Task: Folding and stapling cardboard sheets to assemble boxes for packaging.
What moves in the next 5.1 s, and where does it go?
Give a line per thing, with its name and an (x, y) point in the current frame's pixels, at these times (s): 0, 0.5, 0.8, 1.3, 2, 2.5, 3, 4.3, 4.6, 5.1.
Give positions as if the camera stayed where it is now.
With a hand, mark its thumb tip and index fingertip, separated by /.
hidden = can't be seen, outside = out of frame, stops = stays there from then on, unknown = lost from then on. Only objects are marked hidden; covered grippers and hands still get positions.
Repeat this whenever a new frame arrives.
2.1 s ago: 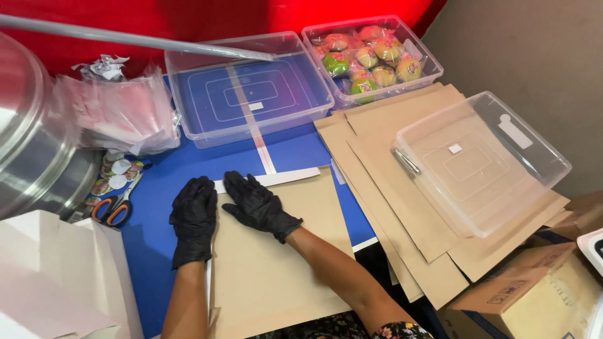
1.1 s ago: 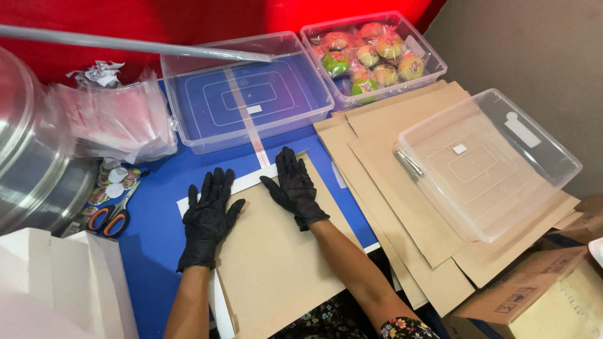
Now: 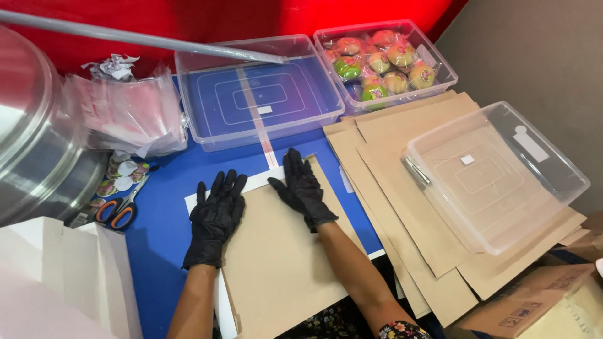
left hand: (240, 202)/(246, 177) (238, 201)/(241, 178) (238, 202)/(241, 178) (236, 204)/(242, 178) (231, 202)/(237, 172) (235, 201)/(240, 179) (232, 201)/(235, 181) (232, 204)/(238, 180) (232, 206)/(238, 179) (261, 205)/(253, 179)
right hand: (265, 185)/(280, 157) (253, 202)/(261, 170) (258, 188)/(273, 162) (280, 178)/(292, 154) (274, 182)/(285, 155) (280, 178)/(282, 156) (265, 199)/(259, 175) (308, 159)/(304, 145) (313, 159)/(313, 163) (270, 181)/(274, 158)

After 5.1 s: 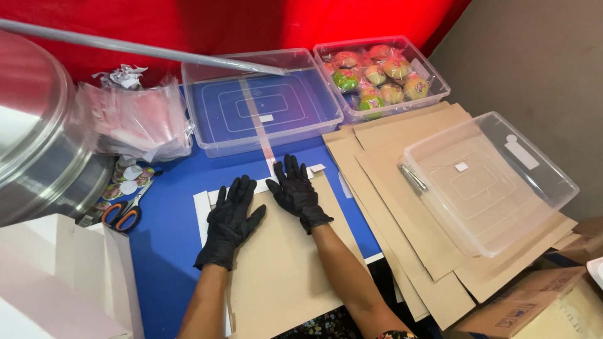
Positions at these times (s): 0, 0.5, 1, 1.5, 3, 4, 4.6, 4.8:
left hand: (261, 209)/(253, 183) (269, 204)/(241, 178) (254, 192)/(217, 174) (269, 192)/(234, 174) (242, 205)/(220, 183) (267, 203)/(256, 185) (238, 194)/(214, 175) (236, 194)/(214, 176)
right hand: (271, 186)/(275, 163) (272, 183)/(276, 161) (273, 182)/(276, 160) (272, 183)/(275, 162) (262, 197)/(275, 168) (257, 206)/(254, 184) (249, 196)/(250, 171) (266, 189)/(275, 164)

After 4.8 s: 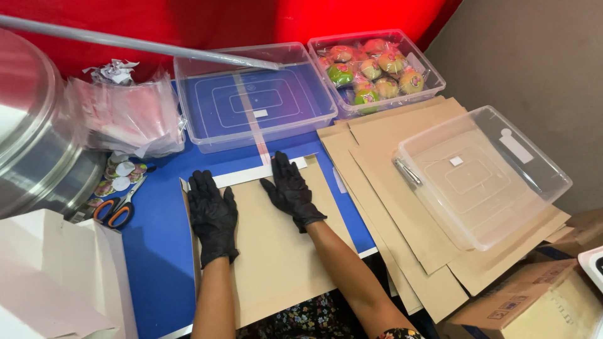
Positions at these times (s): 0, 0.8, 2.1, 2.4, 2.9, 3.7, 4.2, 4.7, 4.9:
brown cardboard box blank with white-backed flaps: (267, 237) (278, 235) (291, 238) (282, 244) (272, 237) (274, 240) (275, 241) (262, 243) (265, 246)
left hand: (229, 189)/(206, 171) (248, 204)/(234, 186) (225, 185)/(227, 170) (214, 200)/(216, 180) (198, 203)/(196, 186) (198, 192)/(189, 176) (206, 195)/(189, 176) (184, 200)/(170, 184) (186, 190)/(176, 187)
right hand: (259, 183)/(268, 158) (266, 181)/(265, 160) (240, 197)/(232, 186) (262, 189)/(256, 173) (304, 161)/(309, 149) (292, 170)/(292, 155) stops

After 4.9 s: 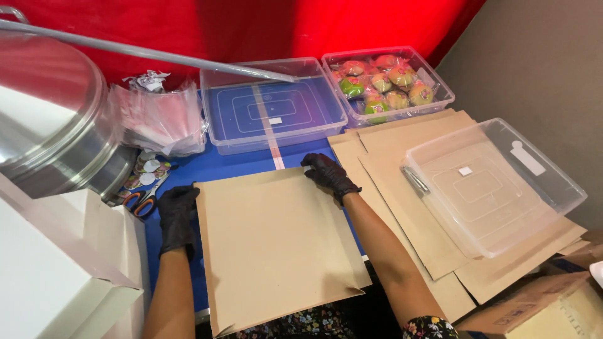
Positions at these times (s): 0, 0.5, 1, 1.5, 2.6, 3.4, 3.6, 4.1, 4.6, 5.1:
brown cardboard box blank with white-backed flaps: (273, 245) (280, 241) (283, 248) (284, 254) (280, 254) (278, 250) (278, 250) (278, 251) (278, 251) (280, 243)
left hand: (203, 188)/(194, 185) (217, 186)/(209, 180) (223, 200)/(216, 184) (222, 189)/(221, 187) (266, 197)/(271, 190) (255, 188)/(256, 185) (258, 193)/(260, 192) (261, 191)/(257, 191) (255, 190)/(248, 187) (263, 184)/(256, 184)
right hand: (306, 174)/(303, 163) (307, 173)/(303, 163) (311, 180)/(305, 165) (306, 185)/(311, 178) (285, 188)/(289, 185) (277, 186)/(277, 182) (276, 188)/(277, 183) (284, 185)/(283, 181) (274, 187)/(281, 177) (265, 182)/(270, 177)

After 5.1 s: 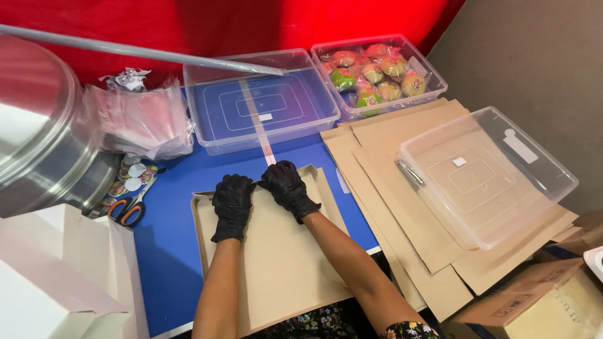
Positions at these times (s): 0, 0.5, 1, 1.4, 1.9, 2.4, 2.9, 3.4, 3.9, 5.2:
brown cardboard box blank with white-backed flaps: (276, 245) (273, 245) (273, 246) (275, 246) (274, 249) (274, 251) (274, 250) (275, 230) stops
left hand: (256, 185)/(249, 185) (227, 192)/(227, 198) (233, 189)/(231, 185) (265, 196)/(261, 195) (264, 203)/(261, 195) (256, 200)/(248, 198) (262, 196)/(256, 196) (269, 185)/(262, 175) (257, 188)/(253, 177) (255, 195)/(255, 182)
right hand: (257, 183)/(263, 177) (264, 181)/(270, 175) (282, 174)/(286, 169) (275, 186)/(276, 178) (271, 197)/(268, 187) (279, 187)/(277, 179) (276, 189)/(272, 184) (261, 181)/(259, 174) (273, 178)/(271, 173) (273, 180)/(267, 173)

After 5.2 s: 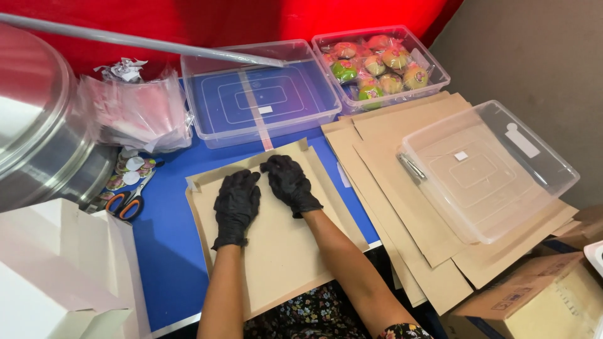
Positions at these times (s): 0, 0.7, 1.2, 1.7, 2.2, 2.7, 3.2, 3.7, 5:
left hand: (254, 189)/(254, 176) (243, 186)/(241, 174) (249, 186)/(249, 178) (257, 188)/(251, 167) (248, 187)/(233, 166) (243, 186)/(223, 164) (247, 186)/(231, 162) (235, 192)/(223, 169) (241, 187)/(231, 166)
right hand: (272, 174)/(266, 167) (274, 174)/(270, 164) (268, 178)/(265, 165) (257, 186)/(256, 164) (266, 177)/(273, 157) (268, 175)/(276, 155) (270, 177)/(272, 157) (265, 184)/(263, 162) (261, 184)/(269, 160)

